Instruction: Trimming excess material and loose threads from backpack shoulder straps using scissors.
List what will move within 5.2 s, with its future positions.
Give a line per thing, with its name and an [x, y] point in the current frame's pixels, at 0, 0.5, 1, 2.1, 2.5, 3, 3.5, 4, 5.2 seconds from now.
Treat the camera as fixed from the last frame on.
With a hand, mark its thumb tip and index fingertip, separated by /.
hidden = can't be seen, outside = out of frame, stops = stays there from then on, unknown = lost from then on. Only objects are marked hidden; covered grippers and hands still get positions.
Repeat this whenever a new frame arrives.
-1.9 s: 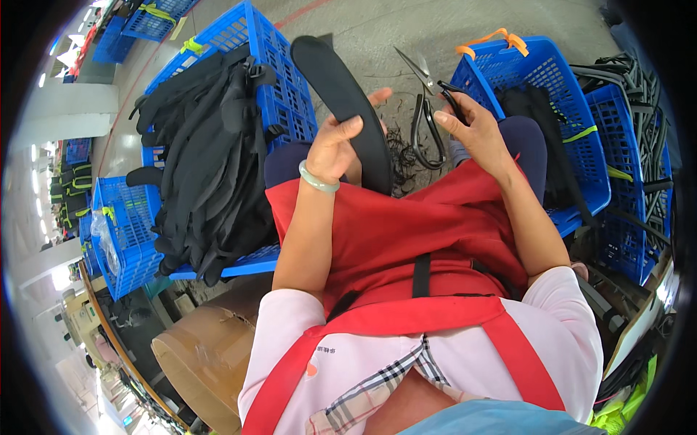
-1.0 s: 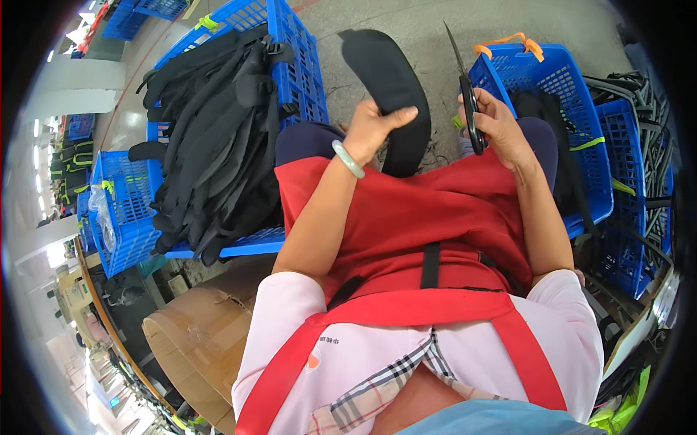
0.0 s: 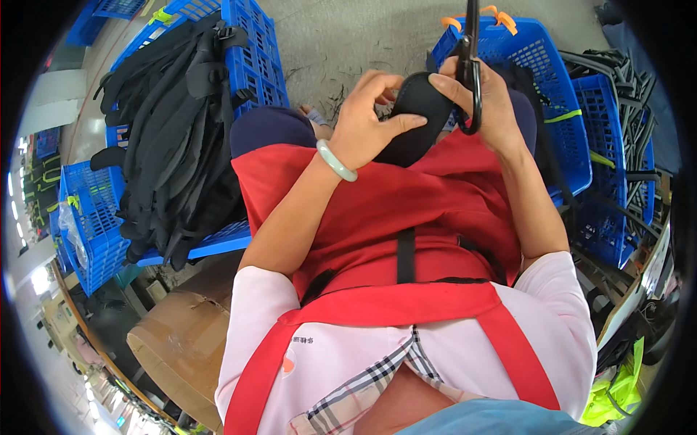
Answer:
black-handled scissors: [469, 49] [434, 112] [431, 118] [465, 128] [492, 138] [502, 134] [503, 133] [511, 110] [406, 99]
black padded shoulder strap: [416, 117] [371, 123] [370, 122] [394, 147] [417, 167] [430, 173] [434, 175] [430, 158] [292, 47]
left hand: [424, 123]/[408, 107] [377, 94]/[375, 89] [380, 93]/[376, 87] [419, 126]/[415, 117] [445, 157]/[442, 144] [453, 167]/[450, 152] [457, 172]/[452, 153] [445, 142]/[441, 112] [365, 74]/[355, 60]
right hand: [432, 82]/[441, 80] [429, 174]/[442, 129] [423, 174]/[438, 137] [470, 172]/[487, 148] [501, 181]/[523, 154] [517, 181]/[536, 143] [517, 180]/[543, 138] [526, 156]/[557, 118] [399, 162]/[416, 118]

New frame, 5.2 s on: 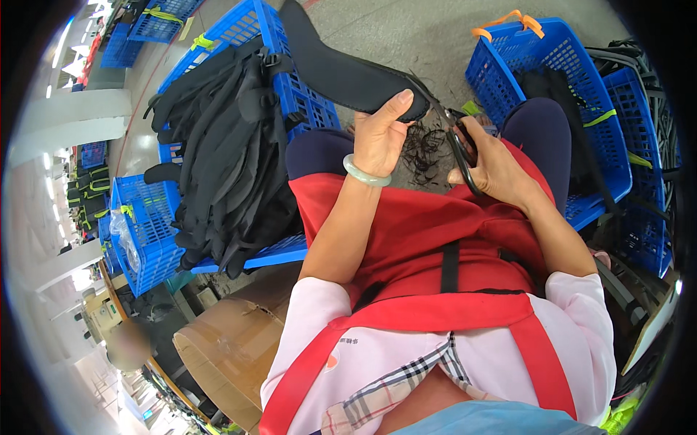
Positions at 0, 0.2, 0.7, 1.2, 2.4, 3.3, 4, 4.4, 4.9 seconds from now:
black-handled scissors: [448, 119] [449, 120] [451, 122] [445, 119] [450, 136] [446, 129] stops
black padded shoulder strap: [339, 74] [325, 71] [344, 79] [341, 78] [336, 83] [350, 80] [358, 80] stops
left hand: [407, 97]/[397, 84] [405, 96]/[394, 85] [401, 95]/[393, 83] [403, 100]/[396, 88] [392, 105]/[386, 91] [406, 116]/[397, 103] [412, 122]/[404, 113] [415, 124]/[409, 113] [415, 129]/[413, 109]
right hand: [444, 179]/[458, 135] [446, 174]/[455, 144] [444, 169]/[452, 143] [444, 179]/[453, 137] [447, 181]/[457, 160] [446, 177]/[461, 152] [452, 171]/[466, 155] [448, 170]/[462, 157] [452, 181]/[466, 141]

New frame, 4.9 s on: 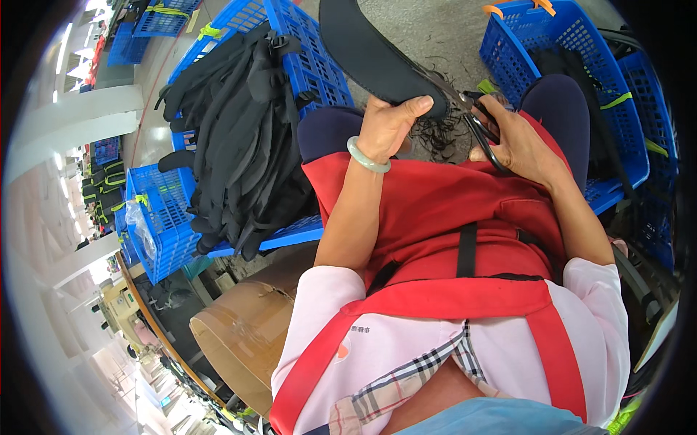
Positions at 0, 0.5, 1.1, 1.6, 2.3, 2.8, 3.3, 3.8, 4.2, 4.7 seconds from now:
black-handled scissors: [463, 103] [455, 104] [457, 108] [456, 104] [461, 103] [456, 103] [453, 104] [480, 110] [501, 130] [451, 97]
black padded shoulder strap: [365, 52] [368, 55] [369, 58] [375, 61] [376, 58] [369, 60] [369, 58] [389, 55] [387, 90] [395, 92]
left hand: [427, 102]/[424, 82] [409, 83]/[403, 71] [411, 84]/[406, 74] [406, 83]/[403, 72] [406, 82]/[408, 69] [402, 78]/[394, 66] [403, 84]/[399, 70] [425, 86]/[421, 74] [374, 72]/[375, 62] [389, 86]/[382, 70]
right hand: [467, 155]/[481, 115] [458, 155]/[472, 121] [461, 153]/[477, 128] [458, 143]/[473, 122] [461, 134]/[477, 117] [465, 150]/[474, 112] [466, 136]/[470, 113] [461, 117]/[463, 102] [491, 132]/[486, 116] [469, 141]/[466, 103]

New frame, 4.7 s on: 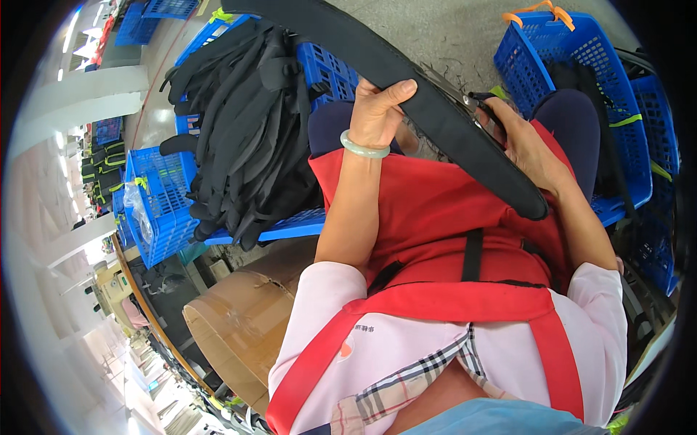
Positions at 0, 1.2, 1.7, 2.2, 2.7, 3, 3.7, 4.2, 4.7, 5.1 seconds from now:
black-handled scissors: [468, 103] [480, 95] [493, 112] [624, 144] [633, 155] [608, 136] [608, 156] [613, 152] [588, 71] [513, 34]
black padded shoulder strap: [414, 92] [426, 98] [460, 119] [603, 102] [601, 109] [601, 109] hidden hidden hidden hidden
black padded shoulder strap: hidden hidden hidden hidden hidden hidden hidden hidden [526, 43] [414, 50]
left hand: [408, 86]/[403, 69] [409, 74]/[412, 67] [440, 83]/[456, 81] [462, 103]/[472, 99] [472, 126]/[476, 119] [458, 135]/[461, 128] [454, 138]/[457, 133] [457, 133]/[459, 126] [447, 77]/[479, 94] [436, 92]/[446, 80]
right hand: [482, 149]/[483, 111] [479, 133]/[485, 101] [474, 121]/[485, 115] [610, 118]/[606, 120] [622, 157]/[626, 160] [607, 144]/[615, 143] [604, 166]/[611, 168] [620, 166]/[621, 163] [610, 56]/[608, 43] [503, 66]/[504, 45]

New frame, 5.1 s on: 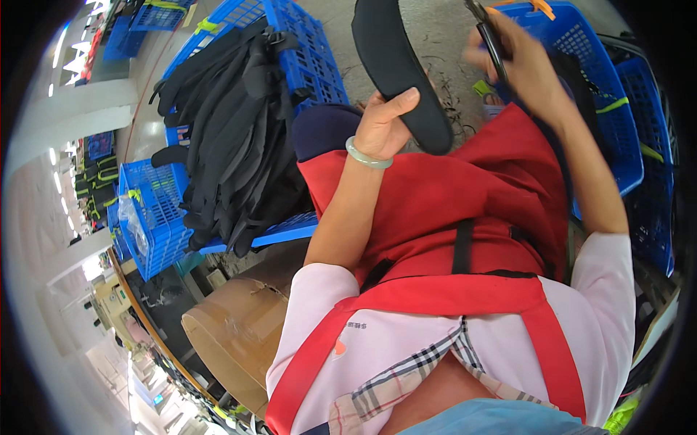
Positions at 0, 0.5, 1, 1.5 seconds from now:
black-handled scissors: [484, 24] [466, 118] [463, 119] [457, 113]
black padded shoulder strap: [387, 49] [353, 54] stops
left hand: [410, 89]/[420, 76] [404, 91]/[399, 75] stops
right hand: [476, 56]/[475, 36] [471, 176]/[477, 130] [465, 171]/[477, 134] [457, 154]/[474, 130]

